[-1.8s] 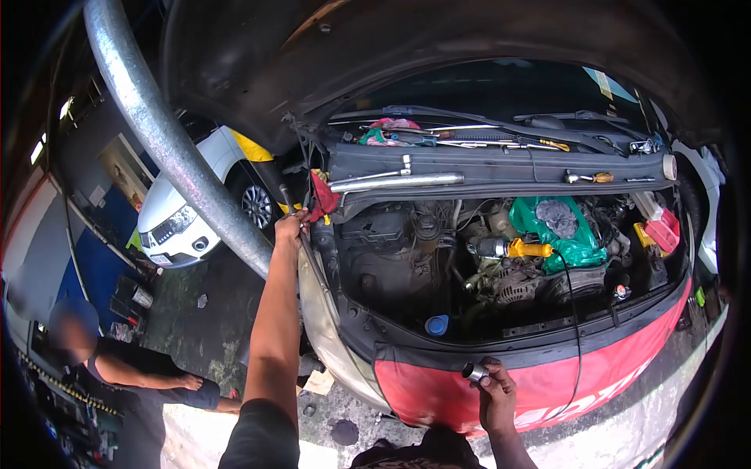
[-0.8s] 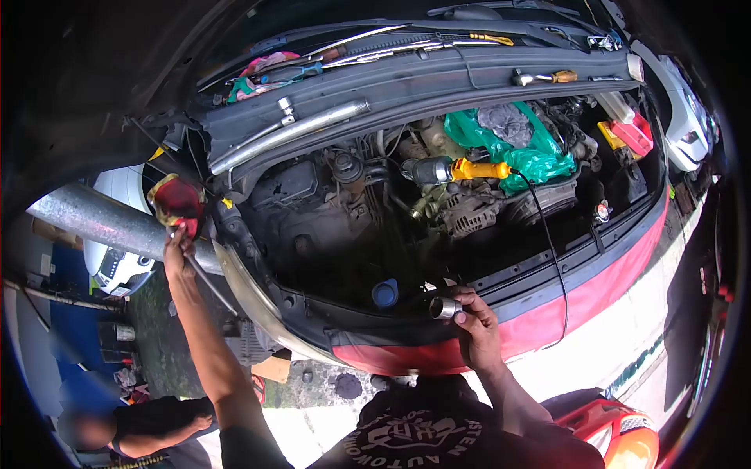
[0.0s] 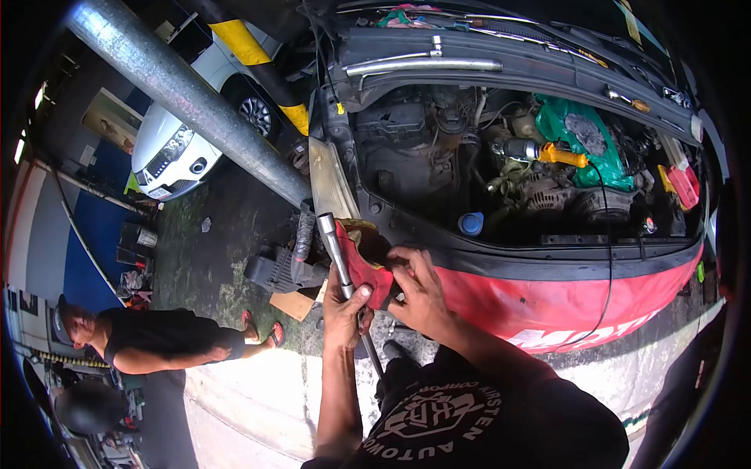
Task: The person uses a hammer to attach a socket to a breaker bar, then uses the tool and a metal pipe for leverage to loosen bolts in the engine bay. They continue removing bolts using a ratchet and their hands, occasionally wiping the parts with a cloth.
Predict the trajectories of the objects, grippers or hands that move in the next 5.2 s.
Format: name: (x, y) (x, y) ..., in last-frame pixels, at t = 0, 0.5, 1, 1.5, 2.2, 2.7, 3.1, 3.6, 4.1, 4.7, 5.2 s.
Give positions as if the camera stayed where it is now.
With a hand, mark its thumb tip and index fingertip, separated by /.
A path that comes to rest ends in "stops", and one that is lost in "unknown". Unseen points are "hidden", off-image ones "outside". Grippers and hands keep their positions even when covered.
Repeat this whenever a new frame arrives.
steel socket extension bar: (347, 286) (361, 280) (368, 285) (364, 273) (355, 269) (373, 273) (362, 271) (377, 272) (382, 277) (400, 293) (369, 313)
short chrome socket: hidden hidden hidden hidden hidden hidden hidden hidden hidden (441, 273) (443, 140)
red and yellow rag: (364, 260) (389, 270) (383, 270) (381, 254) (385, 258) (382, 248) (380, 252) (388, 260) (390, 265) (414, 285) (433, 168)
left hand: (366, 286)/(355, 268) (383, 276)/(386, 283) (392, 281)/(399, 284) (383, 267)/(390, 276) (369, 257)/(380, 263) (393, 260)/(398, 268) (379, 254)/(384, 256) (399, 262)/(401, 264) (403, 263)/(403, 270) (427, 296)/(415, 282) (390, 313)/(382, 305)
right hand: (393, 295)/(389, 270) (417, 272)/(395, 263) (406, 302)/(405, 273) (403, 303)/(402, 274) (422, 286)/(409, 252) (415, 260)/(402, 237) (411, 271)/(403, 240) (418, 276)/(410, 249) (424, 287)/(422, 256) (457, 271)/(439, 262) (448, 135)/(441, 140)

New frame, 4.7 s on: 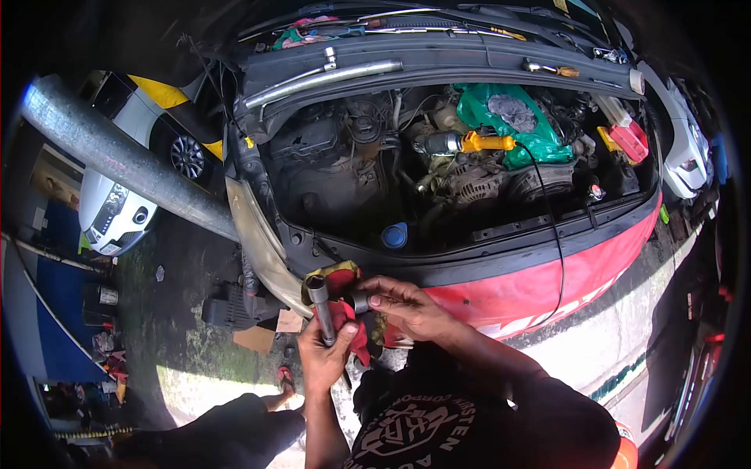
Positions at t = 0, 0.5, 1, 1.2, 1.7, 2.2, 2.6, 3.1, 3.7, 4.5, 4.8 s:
steel socket extension bar: (326, 326) (308, 347) (314, 354) (318, 349) (312, 340) (311, 333) (310, 321) (299, 327) (396, 242) (454, 162) (427, 178)
short chrome socket: (360, 301) (348, 157) (341, 126) (389, 189) hidden hidden hidden hidden hidden hidden hidden
red and yellow rag: (346, 311) (349, 185) (313, 130) stops
left hand: (352, 325)/(340, 311) (326, 344)/(319, 336) (333, 350)/(329, 347) (336, 347)/(336, 352) (329, 336)/(326, 334) (329, 328)/(326, 336) (329, 317)/(327, 323) (318, 323)/(316, 335) (387, 260)/(375, 257) (450, 185)/(447, 179) (437, 193)/(432, 188)
right hand: (376, 296)/(357, 290) (352, 151)/(347, 157) (344, 124)/(346, 127) (389, 184)/(390, 183) (442, 247)/(442, 245) (449, 242)/(457, 232) (439, 228)/(444, 227) (437, 241)/(442, 241) (465, 178)/(434, 192) (467, 136)/(471, 152) (440, 141)/(446, 147)

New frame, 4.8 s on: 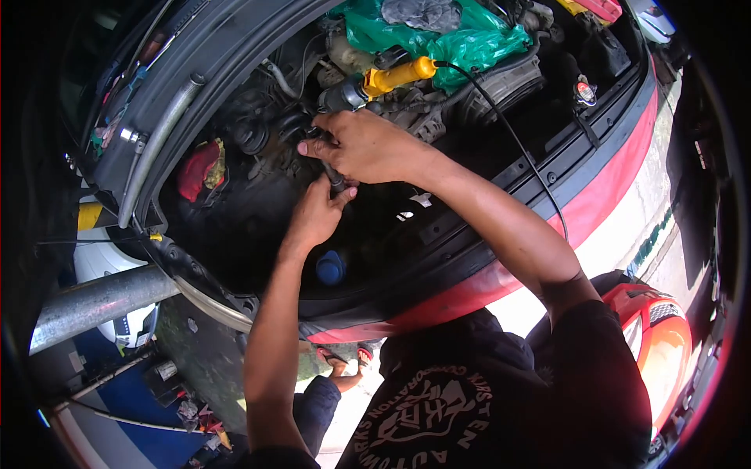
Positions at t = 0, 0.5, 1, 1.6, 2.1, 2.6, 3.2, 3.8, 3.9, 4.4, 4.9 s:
steel socket extension bar: (333, 175) (337, 174) (334, 179) (332, 194) (329, 195) (332, 190) (331, 206) (312, 207) stops
left hand: (354, 191)/(346, 182) (368, 181)/(368, 177) (364, 174)/(367, 171) (362, 176)/(365, 176) (339, 198)/(346, 192) (323, 188)/(339, 186) (319, 198)/(332, 195) (307, 205)/(323, 200) (305, 206)/(320, 198) (261, 299)/(258, 285) (392, 396)/(385, 391)
right hand: (303, 150)/(326, 138) (341, 109)/(360, 103) (349, 112)/(366, 104) (329, 178)/(323, 163) (324, 197)/(320, 193) (333, 206)/(319, 188) (241, 186)/(247, 175) (310, 216)/(298, 196) (315, 218)/(298, 194) (308, 211)/(308, 203) (304, 215)/(310, 204)

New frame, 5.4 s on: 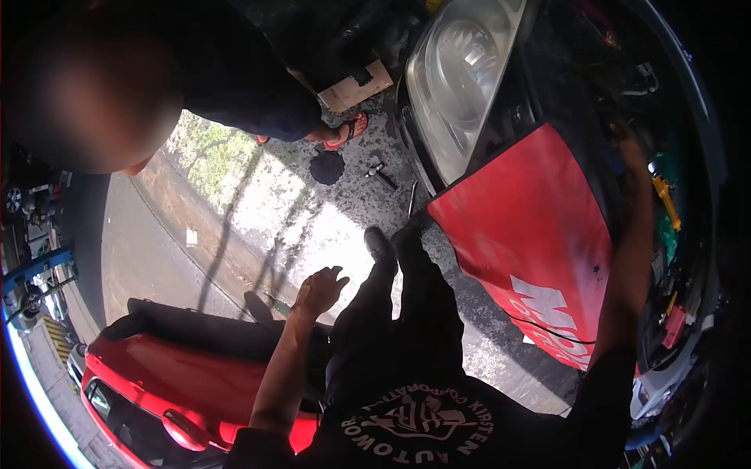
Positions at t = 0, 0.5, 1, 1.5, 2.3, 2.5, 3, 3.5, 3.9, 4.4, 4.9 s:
steel socket extension bar: hidden hidden hidden hidden (602, 122) (608, 129) (626, 146) (620, 137) (621, 141) hidden hidden
steel ratchet wrench: (412, 199) (412, 199) (413, 183) (413, 205) (500, 227) (618, 199) (635, 140) (619, 171) (617, 176) (616, 176) (636, 174)
left hand: (347, 279)/(339, 270) (383, 237)/(382, 240) (416, 190)/(412, 192) (415, 203)/(413, 203) (523, 240)/(510, 230) (631, 224)/(620, 184) (639, 150)/(636, 135) (639, 164)/(631, 154) (634, 164)/(630, 131) (635, 160)/(624, 128) (643, 152)/(630, 136)
right hand: (610, 124)/(611, 117) (621, 149)/(624, 135) (521, 193)/(531, 185) (507, 189)/(515, 184) (601, 122)/(597, 121) (606, 127)/(603, 126) (626, 153)/(623, 138) (618, 147)/(614, 141) (616, 154)/(613, 146) (632, 152)/(627, 145) (647, 204)/(644, 190)

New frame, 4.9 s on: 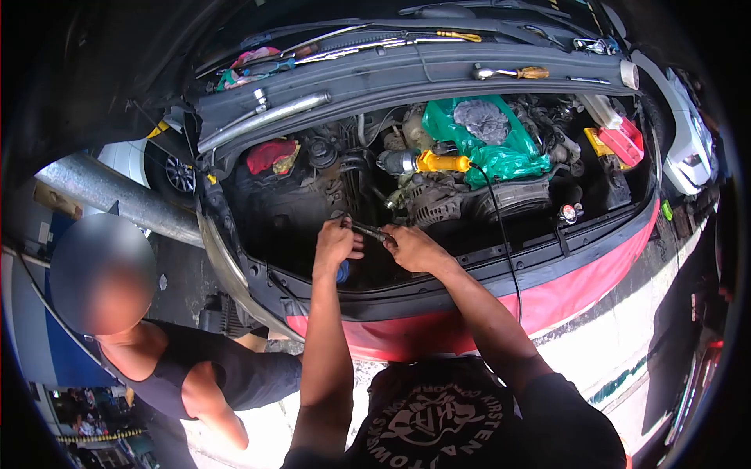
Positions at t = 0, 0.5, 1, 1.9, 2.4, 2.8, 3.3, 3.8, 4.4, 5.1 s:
steel ratchet wrench: (370, 231) (378, 213) (377, 217) (388, 224) (381, 220) (379, 218) (386, 219) (386, 218) (389, 219) (394, 224)
long silver metal pipe: (262, 120) (262, 120) (262, 120) (262, 120) (262, 120) (262, 122) (272, 123) (281, 125) (517, 134) (513, 247)
left hand: (350, 218)/(344, 214) (349, 207)/(356, 211) (350, 210)/(355, 205) (369, 210)/(359, 214) stops
right hand: (387, 243)/(383, 232) (395, 213)/(406, 198) (391, 224)/(403, 214) (354, 177)/(358, 164) (247, 115)/(244, 105) (261, 123)/(255, 106) (266, 132)/(267, 110) (273, 133)/(273, 110) (446, 183)/(461, 158) (490, 237)/(499, 229)

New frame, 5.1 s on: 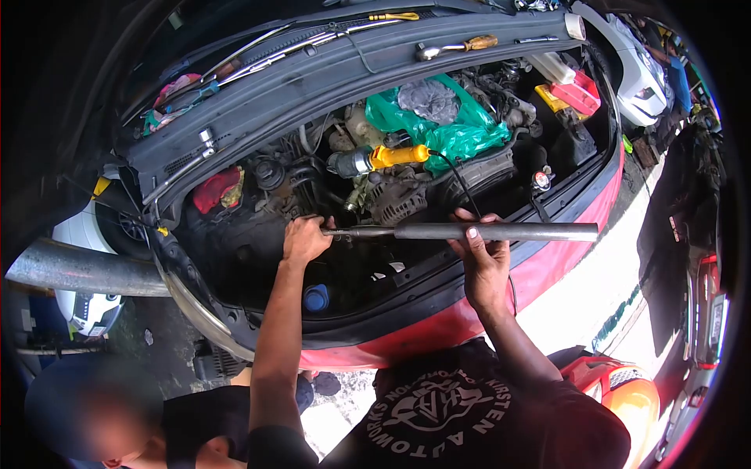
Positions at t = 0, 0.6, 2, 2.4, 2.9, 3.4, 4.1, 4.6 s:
steel ratchet wrench: (361, 232) (349, 233) (346, 223) (349, 215) (347, 211) (348, 206) (320, 219) (337, 209)
long silver metal pipe: (495, 232) (472, 232) (445, 214) (452, 195) (450, 184) (445, 173) (377, 156) (462, 106)
left hand: (332, 221)/(322, 227) (332, 221)/(322, 227) (329, 223)/(323, 222) (329, 225)/(320, 220) (332, 220)/(325, 218) (335, 220)/(326, 215) (320, 229)/(312, 239) (320, 229)/(314, 232)
right hand: (472, 231)/(478, 219) (523, 228)/(500, 213) (522, 204)/(512, 189) (516, 199)/(510, 178) (513, 182)/(515, 170) (510, 170)/(511, 156) (416, 113)/(406, 108) (506, 131)/(524, 111)

